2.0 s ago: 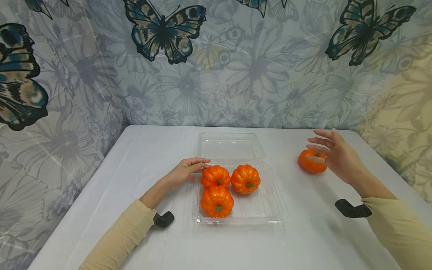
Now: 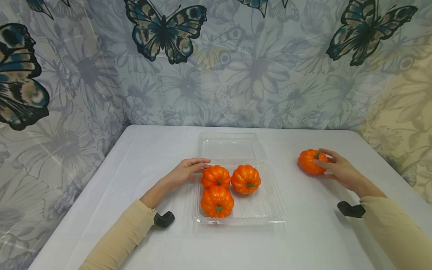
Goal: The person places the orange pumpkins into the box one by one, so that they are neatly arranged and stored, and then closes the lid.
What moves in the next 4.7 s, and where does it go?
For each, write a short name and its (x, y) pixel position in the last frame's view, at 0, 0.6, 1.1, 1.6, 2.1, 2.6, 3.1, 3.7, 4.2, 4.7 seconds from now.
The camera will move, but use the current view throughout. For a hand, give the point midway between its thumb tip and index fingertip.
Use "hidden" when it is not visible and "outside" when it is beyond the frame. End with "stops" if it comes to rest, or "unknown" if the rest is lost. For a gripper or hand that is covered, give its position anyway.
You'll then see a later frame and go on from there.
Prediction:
orange pumpkin: (313, 162) (314, 155) (313, 152) (301, 157) (285, 169) (270, 182) (255, 198) (255, 199) (255, 203) (252, 202)
right hand: (325, 155) (326, 149) (326, 146) (315, 152) (298, 165) (281, 179) (265, 196) (262, 199) (260, 206) (260, 202)

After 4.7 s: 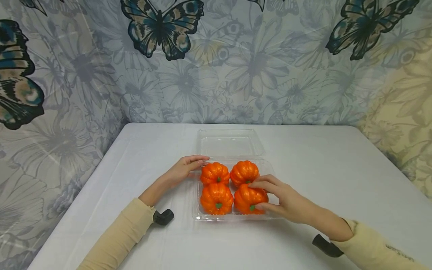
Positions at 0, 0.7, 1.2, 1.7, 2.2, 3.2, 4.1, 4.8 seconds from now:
orange pumpkin: (251, 199) (253, 200) (253, 200) (253, 200) (253, 200) (253, 200) (253, 200) (252, 186)
clear plastic clamshell box: (236, 184) (236, 184) (236, 184) (236, 184) (237, 185) (240, 186) (239, 189) (239, 173)
left hand: (212, 161) (212, 161) (208, 156) (204, 156) (204, 155) (201, 160) (205, 160) (203, 162)
right hand: (259, 199) (266, 183) (283, 147) (281, 149) (271, 155) (275, 162) (279, 168) (280, 167)

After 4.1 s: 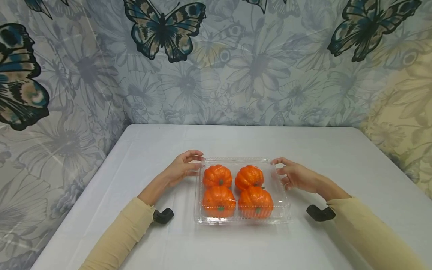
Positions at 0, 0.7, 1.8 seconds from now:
orange pumpkin: (256, 202) (254, 187) (253, 179)
clear plastic clamshell box: (241, 191) (240, 174) (239, 169)
left hand: (207, 161) (204, 163) (207, 182)
right hand: (280, 169) (282, 168) (284, 181)

